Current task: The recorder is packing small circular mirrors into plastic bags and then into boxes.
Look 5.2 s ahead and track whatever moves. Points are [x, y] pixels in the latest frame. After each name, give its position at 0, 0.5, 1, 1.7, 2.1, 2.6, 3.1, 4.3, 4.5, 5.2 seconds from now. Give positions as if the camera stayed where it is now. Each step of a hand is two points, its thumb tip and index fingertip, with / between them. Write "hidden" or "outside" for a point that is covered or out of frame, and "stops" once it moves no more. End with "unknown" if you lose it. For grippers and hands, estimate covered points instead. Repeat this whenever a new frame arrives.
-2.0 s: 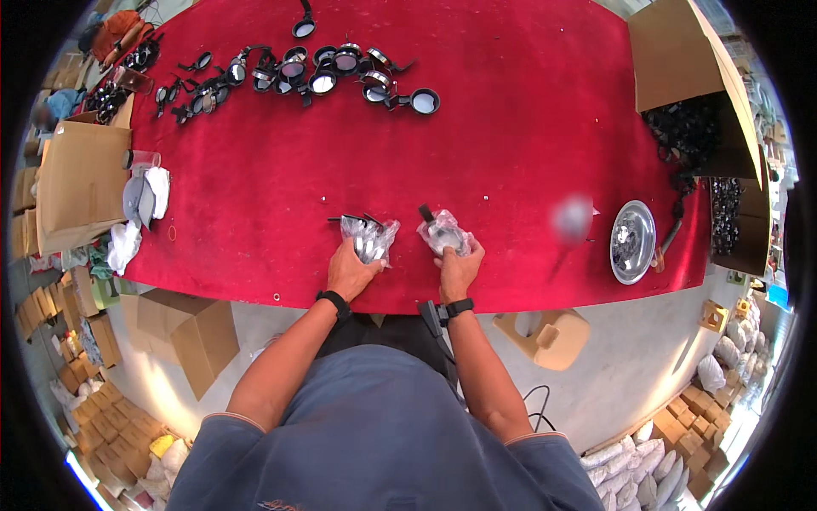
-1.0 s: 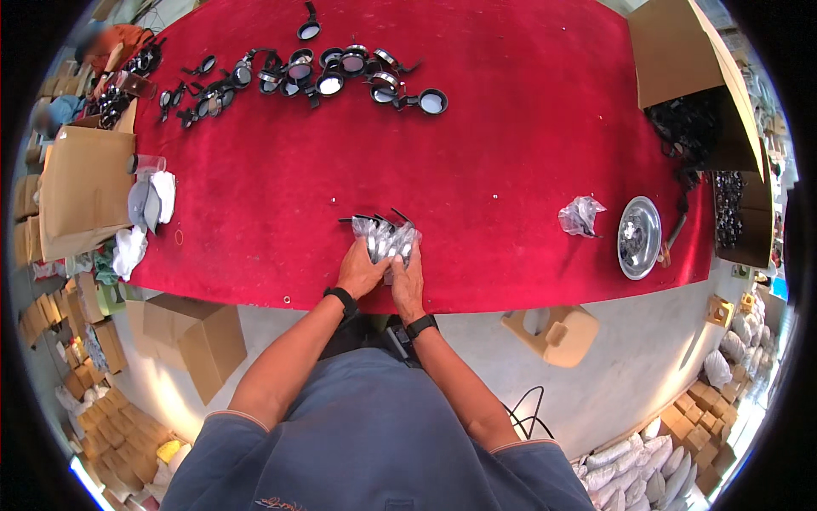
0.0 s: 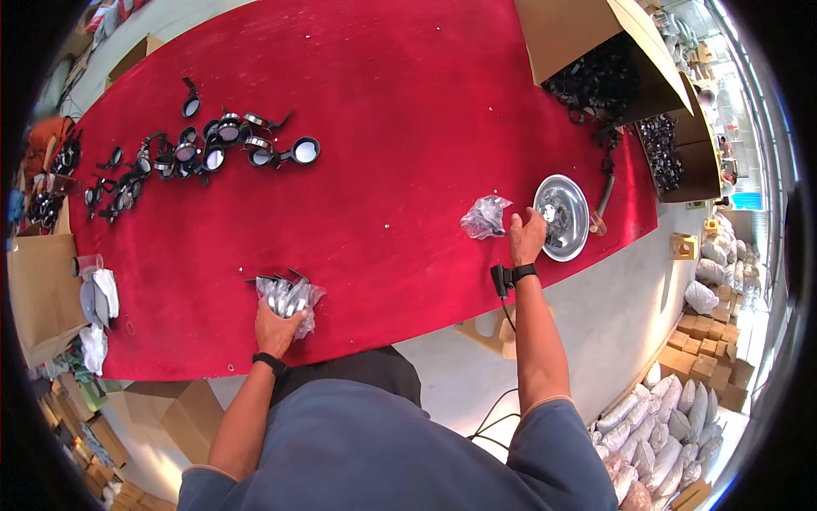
bunch of bagged round mirrors: [281, 295] [280, 300] [284, 298] [281, 304] [281, 304] [281, 304] [281, 304] [276, 295] [289, 292] [306, 294]
round mirror in plastic bag: [305, 304] [305, 306] [306, 300] [327, 311] [327, 311] [327, 311] [331, 306] [301, 313] [309, 302] hidden
round mirror in plastic bag: [485, 217] [484, 220] [441, 253] [355, 369] [384, 378] [382, 345] [380, 324] [327, 301] [326, 299] hidden
left hand: [304, 312]/[273, 297] [304, 315]/[274, 299] [306, 314]/[267, 294] [344, 386]/[356, 363] [375, 390]/[379, 372] [387, 343]/[373, 347] [338, 325]/[325, 292] [283, 304]/[267, 293] [297, 298]/[286, 295] [318, 306]/[290, 291]
right hand: [514, 216]/[529, 210] [493, 206]/[500, 188] [454, 248]/[450, 241] [356, 351]/[355, 366] [385, 358]/[368, 366] [364, 361]/[386, 331] [369, 334]/[386, 317] [316, 314]/[334, 297] [312, 313]/[328, 302] [330, 281]/[326, 291]

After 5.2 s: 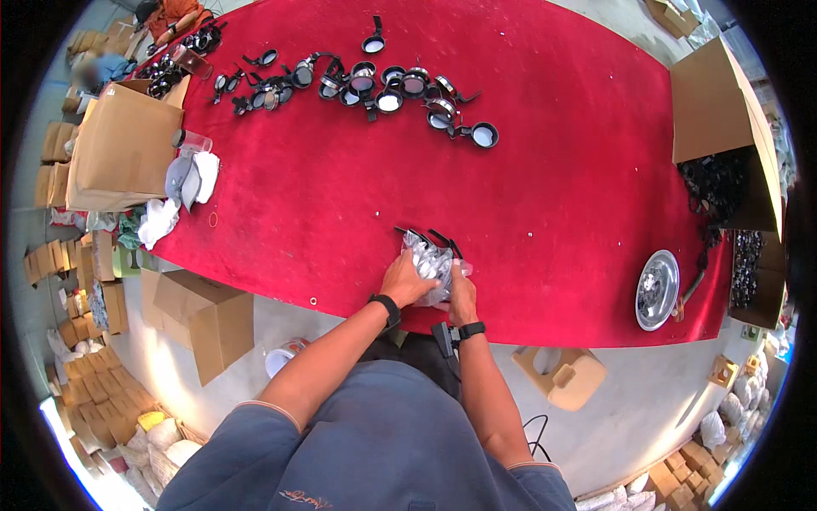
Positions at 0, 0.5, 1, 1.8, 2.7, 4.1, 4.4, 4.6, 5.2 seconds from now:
bunch of bagged round mirrors: [429, 262] [428, 255] [421, 249] [418, 250] [392, 251] [201, 351] [208, 394] [212, 415] [250, 462]
left hand: [435, 278]/[411, 253] [428, 271]/[408, 245] [438, 258]/[401, 247] [431, 261]/[405, 244] [402, 267]/[374, 247] [203, 348]/[205, 363] [209, 383]/[217, 402] [210, 406]/[225, 424] [248, 457]/[259, 468]
right hand: [456, 260]/[442, 268] [445, 267]/[455, 267] [444, 262]/[440, 260] [445, 254]/[443, 265] [413, 264]/[417, 263] [203, 337]/[208, 337] [204, 379]/[210, 377] [207, 403]/[212, 399] [237, 449]/[244, 445]

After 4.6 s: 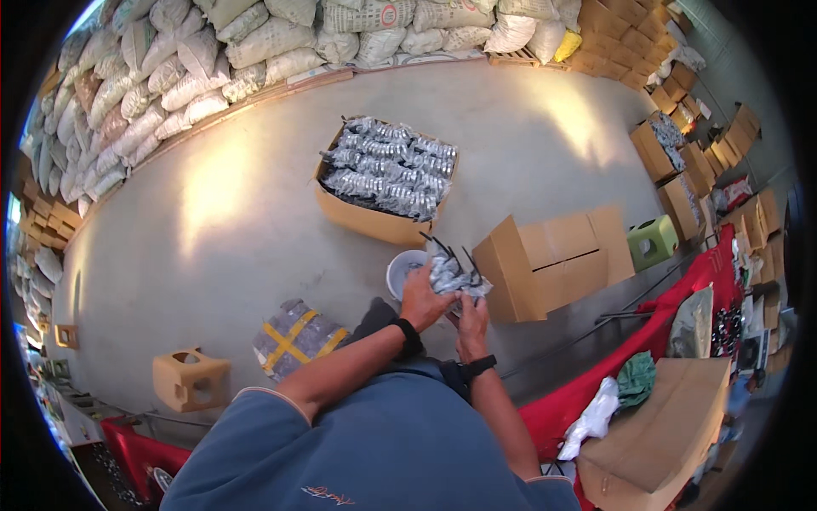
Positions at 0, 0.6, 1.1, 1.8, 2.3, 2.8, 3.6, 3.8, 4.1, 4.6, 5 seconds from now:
bunch of bagged round mirrors: [453, 276] [380, 194] [338, 136] [353, 112] [336, 121] [330, 148] [335, 167] [335, 169] [333, 168] [341, 159] [341, 159]
left hand: [457, 293]/[432, 261] [384, 212]/[367, 188] [327, 154]/[328, 118] [340, 118]/[348, 114] [325, 131]/[328, 124] [317, 155]/[321, 156] [321, 186]/[324, 184] [322, 188]/[320, 185] [322, 186]/[320, 183] [321, 166]/[326, 158] [312, 188]/[310, 186]
right hand: [466, 291]/[463, 290] [407, 209]/[401, 216] [374, 147]/[357, 150] [346, 157]/[350, 144] [353, 147]/[348, 149] [339, 172]/[340, 176] [332, 188]/[342, 178] [334, 190]/[343, 183] [333, 189]/[342, 181] [320, 182]/[327, 176] [320, 216]/[324, 212]

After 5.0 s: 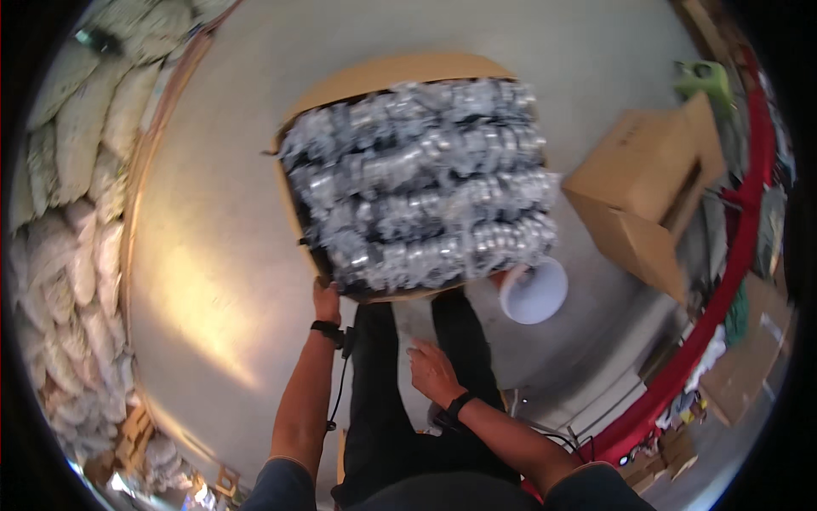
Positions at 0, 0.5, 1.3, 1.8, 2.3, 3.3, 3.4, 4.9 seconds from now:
black round mirror with handle: hidden hidden hidden hidden hidden [663, 446] [663, 446] [635, 440]
left hand: [323, 281]/[312, 272] [316, 311]/[313, 306] [438, 352]/[435, 335] [525, 363]/[519, 349] [579, 335]/[572, 329] [624, 451]/[628, 443] [626, 453]/[631, 445] [630, 439]/[636, 433]
right hand: [406, 362]/[404, 348] [481, 416]/[482, 416] [444, 420]/[436, 416] [408, 428]/[402, 424] [478, 427]/[474, 422] [555, 477]/[553, 476] [557, 476]/[554, 475] [564, 467]/[557, 474]

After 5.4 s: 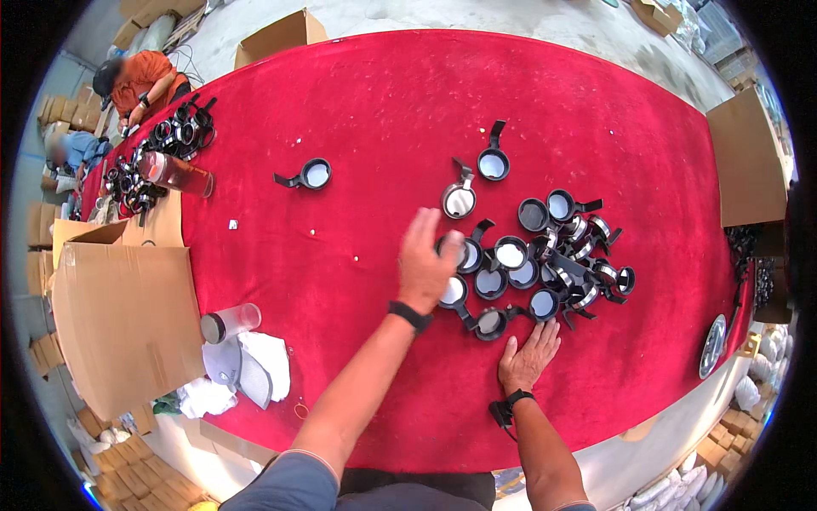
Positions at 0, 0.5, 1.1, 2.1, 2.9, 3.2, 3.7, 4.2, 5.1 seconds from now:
black round mirror with handle: [315, 174] [357, 165] hidden hidden hidden hidden hidden hidden hidden
bundle of white plastic bags: [216, 390] [216, 390] [216, 390] [216, 390] [216, 390] [216, 390] [231, 371] [210, 403] [290, 438]
left hand: [443, 228]/[421, 207] [325, 157]/[325, 150] [517, 232]/[515, 216] [469, 313]/[467, 302] [298, 441]/[295, 438] [239, 410]/[231, 406] [236, 383]/[225, 375] [216, 404]/[211, 399] [276, 461]/[288, 446]
right hand: [514, 340]/[545, 320] [508, 339]/[540, 320] [504, 337]/[534, 319] [509, 329]/[528, 312] [524, 423]/[523, 416] [530, 434]/[531, 426] [512, 474]/[512, 469] [501, 452]/[500, 448] [306, 481]/[312, 474]

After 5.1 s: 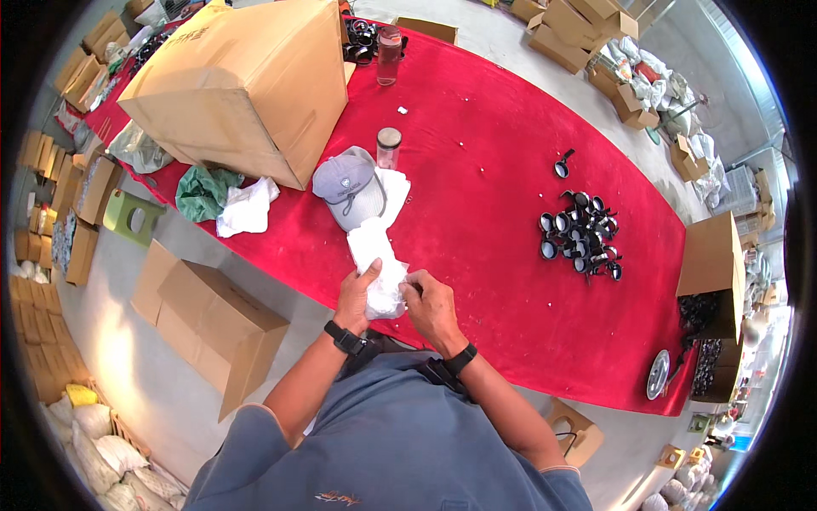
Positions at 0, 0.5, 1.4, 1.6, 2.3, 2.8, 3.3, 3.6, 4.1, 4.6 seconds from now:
bundle of white plastic bags: [377, 262] [451, 270] stops
single clear plastic bag: [388, 294] [416, 280] [444, 291] [439, 311] [515, 287] [521, 291] [498, 306] [487, 304] [484, 331] [469, 413]
left hand: [374, 261]/[386, 258] [330, 251]/[331, 250] [450, 289]/[449, 269] [421, 304]/[413, 288] [421, 443]/[407, 423] [440, 380]/[440, 364] [422, 393]/[425, 380] [401, 402]/[405, 391] [423, 390]/[422, 372] [455, 411]/[457, 402]
right hand: [405, 284]/[409, 283] [445, 277]/[442, 281] [461, 303]/[456, 304] [497, 311]/[495, 311] [529, 301]/[527, 303] [531, 313]/[531, 316] [523, 313]/[524, 312] [521, 304]/[521, 303] [520, 329]/[523, 322] [509, 397]/[508, 394]

